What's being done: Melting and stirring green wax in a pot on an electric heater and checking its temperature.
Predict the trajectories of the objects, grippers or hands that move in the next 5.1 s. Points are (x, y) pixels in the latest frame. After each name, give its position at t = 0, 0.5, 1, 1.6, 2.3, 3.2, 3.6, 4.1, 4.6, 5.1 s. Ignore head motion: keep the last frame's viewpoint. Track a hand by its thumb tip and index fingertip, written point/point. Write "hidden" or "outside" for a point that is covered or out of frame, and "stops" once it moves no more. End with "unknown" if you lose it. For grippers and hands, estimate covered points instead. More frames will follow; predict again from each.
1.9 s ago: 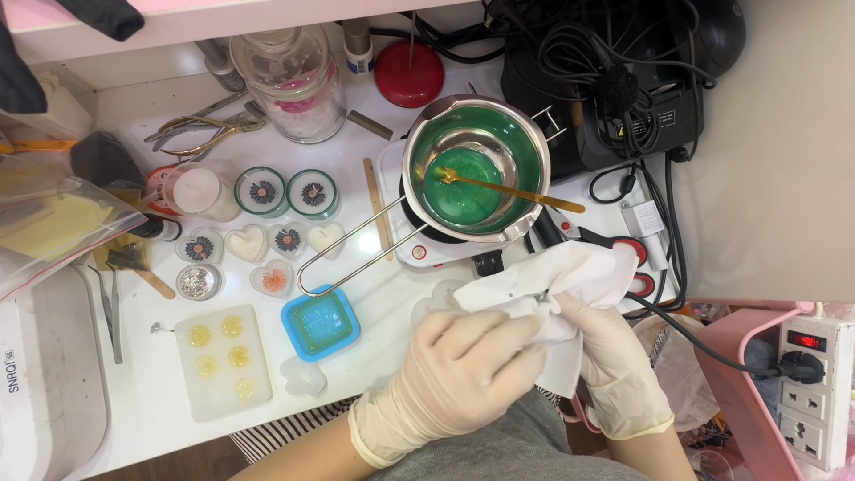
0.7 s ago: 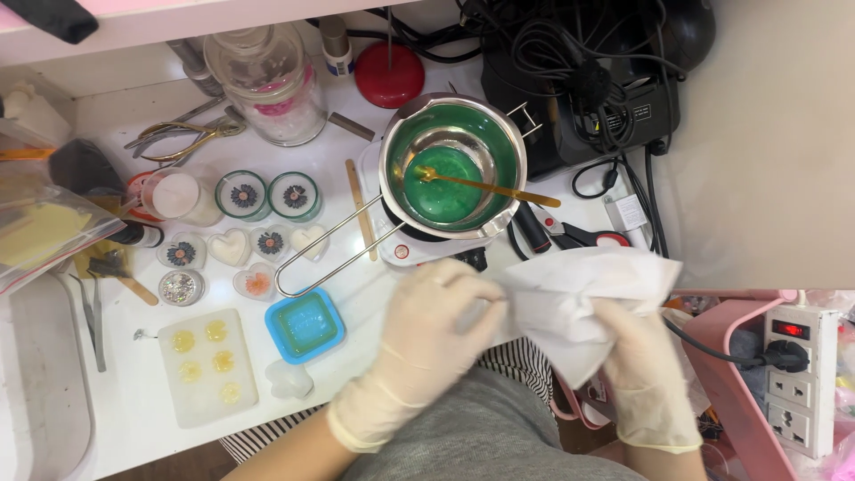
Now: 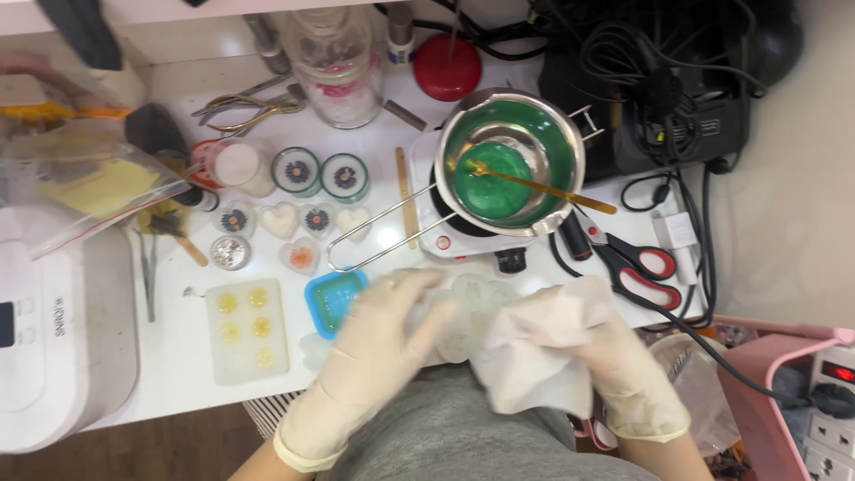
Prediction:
white paper tissue: (541, 347) (453, 298) (453, 293) (557, 332) (597, 261) (567, 271) stops
gold stirring spoon: (541, 188) (541, 188) (541, 188) (541, 188) (541, 188) (541, 188) (539, 183) (545, 177) (549, 172) (561, 169)
left hand: (440, 313)/(436, 281) (440, 249)/(424, 238) (425, 226)/(417, 233) (452, 334)/(449, 323) (417, 295)/(420, 290) (398, 277)/(397, 277) (378, 274)/(377, 254) (352, 292)/(368, 295) (486, 296)/(516, 261) (479, 304)/(492, 268)
right hand: (530, 331)/(525, 307) (480, 315)/(477, 283) (475, 304)/(463, 268) (609, 307)/(601, 291) (629, 251)/(645, 218) (686, 228)/(695, 204) (578, 199)/(582, 178) (586, 178)/(570, 176) (604, 161)/(587, 161) (621, 159)/(601, 157)

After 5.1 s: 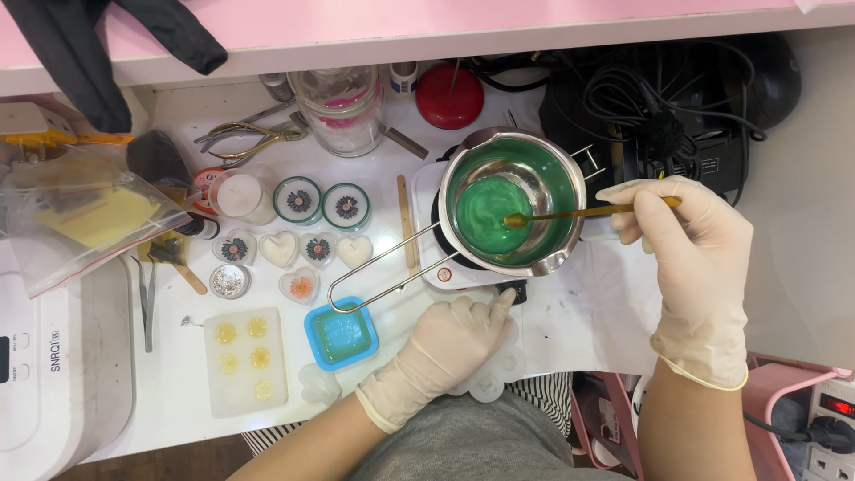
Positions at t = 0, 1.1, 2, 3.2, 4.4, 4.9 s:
steel melting pot with wire handle: (512, 202) (512, 202) (512, 202) (509, 193) (503, 179) (492, 176)
gold stirring spoon: (589, 211) (600, 207) (559, 212) (560, 201) (559, 213) (516, 237)
left hand: (492, 331)/(506, 295) (516, 338)/(535, 284) (512, 349)/(508, 302) (428, 277)/(403, 249) (425, 272)/(400, 242) (421, 271)/(393, 241)
right hand: (642, 198)/(622, 195) (653, 204)/(630, 194) (604, 204)/(585, 197) (621, 175)/(604, 183) (635, 196)/(604, 195) (629, 248)/(629, 234)

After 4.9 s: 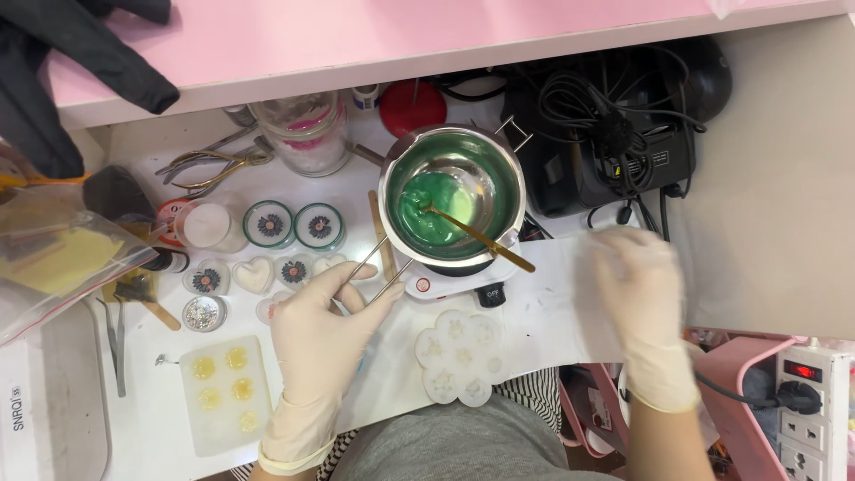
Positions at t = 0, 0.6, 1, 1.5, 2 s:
steel melting pot with wire handle: (452, 198) (470, 219) (470, 220) (448, 261) (464, 255)
black-handled probe thermometer: (528, 230) (547, 242) (555, 246) (600, 255) (693, 252)
left hand: (395, 294)/(365, 265) (405, 313)/(374, 281) (400, 319)/(374, 281) (370, 359)/(354, 318) (378, 347)/(355, 314)
right hand: (597, 249)/(596, 235) (537, 253)/(552, 233) (546, 262)/(565, 243) (570, 273)/(581, 247) (703, 294)/(680, 243)

